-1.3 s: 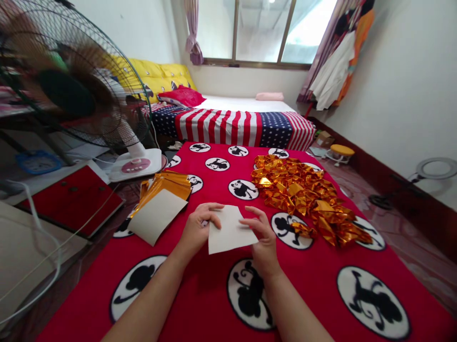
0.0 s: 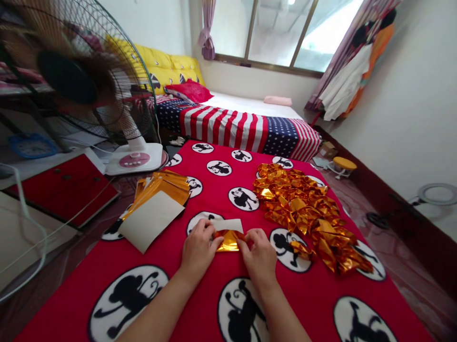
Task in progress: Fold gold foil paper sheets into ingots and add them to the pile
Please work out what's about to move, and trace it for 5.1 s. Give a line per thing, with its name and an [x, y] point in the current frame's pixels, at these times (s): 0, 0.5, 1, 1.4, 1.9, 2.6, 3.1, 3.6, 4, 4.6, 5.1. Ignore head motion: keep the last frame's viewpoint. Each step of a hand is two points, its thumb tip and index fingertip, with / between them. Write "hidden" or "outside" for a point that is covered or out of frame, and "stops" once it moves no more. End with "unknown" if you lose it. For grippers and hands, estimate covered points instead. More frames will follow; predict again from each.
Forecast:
left hand: [219, 236]/[216, 237] [217, 235]/[214, 234] [220, 237]/[214, 232] [220, 236]/[210, 215] [218, 231]/[217, 231] [217, 231]/[216, 234] [215, 231]/[215, 233] [214, 233]/[214, 235] [214, 233]/[213, 235] [216, 234]/[218, 233] [221, 244]/[220, 236]
right hand: [242, 239]/[245, 243] [239, 250]/[240, 256] [240, 241]/[243, 242] [236, 235]/[237, 233] [239, 233]/[239, 240] [241, 232]/[241, 241] [241, 234]/[240, 244] [242, 236]/[240, 243] [240, 235]/[240, 242] [239, 236]/[237, 236] [228, 243]/[234, 236]

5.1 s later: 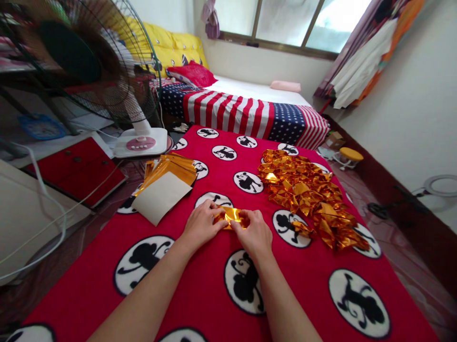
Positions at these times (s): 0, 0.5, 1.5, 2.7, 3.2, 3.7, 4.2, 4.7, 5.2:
gold foil paper sheet: [231, 218] [230, 218] [233, 220] [230, 217] [232, 219] [233, 212] [223, 202] [227, 208] [229, 214]
left hand: [227, 221]/[226, 214] [226, 225]/[225, 212] [221, 218]/[223, 218] [254, 257]/[251, 217] [228, 236]/[232, 212] [223, 217]/[229, 213] [213, 200]/[217, 202] [217, 204]/[222, 200] [221, 208]/[221, 206]
right hand: [233, 220]/[239, 214] [231, 225]/[240, 214] [200, 242]/[218, 210] [229, 246]/[231, 219] [223, 243]/[237, 217] [245, 232]/[250, 211] [236, 210]/[240, 204] [237, 216]/[236, 215] [241, 214]/[240, 215]

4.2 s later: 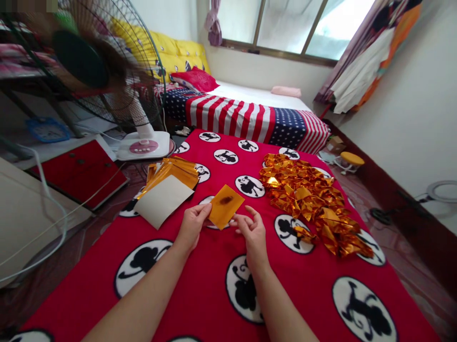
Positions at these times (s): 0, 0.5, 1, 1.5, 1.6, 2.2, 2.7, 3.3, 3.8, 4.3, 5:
gold foil paper sheet: [225, 206] [228, 212] [231, 218] [230, 212] [231, 212] [231, 209] [231, 210] [231, 218] [232, 223] stops
left hand: [215, 204]/[219, 206] [219, 208]/[224, 204] [223, 212]/[222, 210] [223, 214]/[221, 212] [224, 214]/[221, 213] [230, 221]/[223, 207] [229, 218]/[225, 218] [222, 216]/[218, 221] [223, 216]/[217, 222] [221, 214]/[218, 221] [222, 214]/[216, 224]
right hand: [238, 215]/[242, 208] [238, 220]/[238, 220] [243, 219]/[242, 219] [240, 219]/[240, 230] [240, 219]/[241, 231] [235, 222]/[235, 224] [236, 223]/[235, 227] [241, 221]/[243, 232] [247, 218]/[245, 227] stops

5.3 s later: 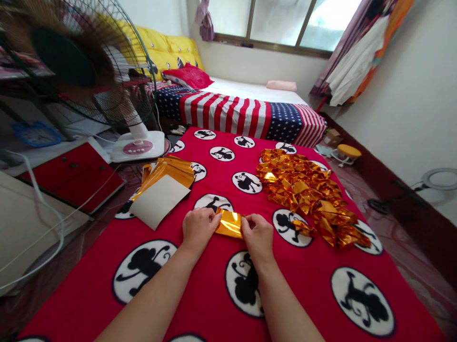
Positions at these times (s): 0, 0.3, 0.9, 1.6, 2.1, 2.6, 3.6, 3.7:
left hand: [220, 213]/[213, 223] [220, 214]/[218, 213] [222, 231]/[225, 216] [220, 231]/[225, 216] [212, 230]/[224, 217] [210, 227]/[225, 218] [219, 214]/[220, 214] [220, 213]/[220, 213]
right hand: [245, 218]/[243, 223] [244, 220]/[240, 219] [230, 231]/[238, 220] [238, 233]/[236, 221] [246, 238]/[236, 221] [245, 235]/[237, 221] [240, 217]/[243, 219] [239, 216]/[243, 218]

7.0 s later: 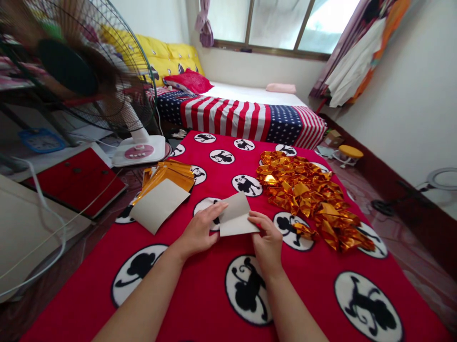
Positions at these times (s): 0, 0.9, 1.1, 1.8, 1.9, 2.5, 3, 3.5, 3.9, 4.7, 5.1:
gold foil paper sheet: [236, 215] [229, 221] [229, 221] [230, 218] stops
left hand: [218, 230]/[230, 206] [213, 231]/[229, 226] [211, 233]/[225, 232] [219, 229]/[216, 230] [219, 229]/[214, 231] [215, 226]/[212, 232] [215, 226]/[210, 232] [213, 226]/[211, 223] [215, 225]/[218, 225] stops
right hand: [257, 233]/[248, 220] [250, 245]/[232, 232] [246, 242]/[233, 235] [243, 230]/[245, 233] [244, 228]/[245, 234] [245, 228]/[245, 233] [246, 226]/[247, 232] [246, 226]/[247, 231] [247, 226]/[247, 227] [233, 227]/[242, 225] [233, 230]/[242, 225]

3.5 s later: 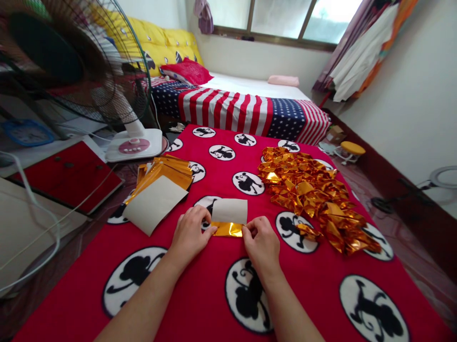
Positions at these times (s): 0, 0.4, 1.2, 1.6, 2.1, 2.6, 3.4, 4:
left hand: [213, 227]/[210, 224] [215, 226]/[218, 225] [224, 229]/[217, 225] [223, 231]/[217, 224] [213, 227]/[218, 224] [215, 223]/[216, 225] stops
right hand: [247, 227]/[248, 232] [248, 227]/[249, 228] [233, 228]/[242, 225] [234, 231]/[242, 225] [251, 235]/[242, 227] [192, 258]/[210, 220] [229, 255]/[247, 224] unknown

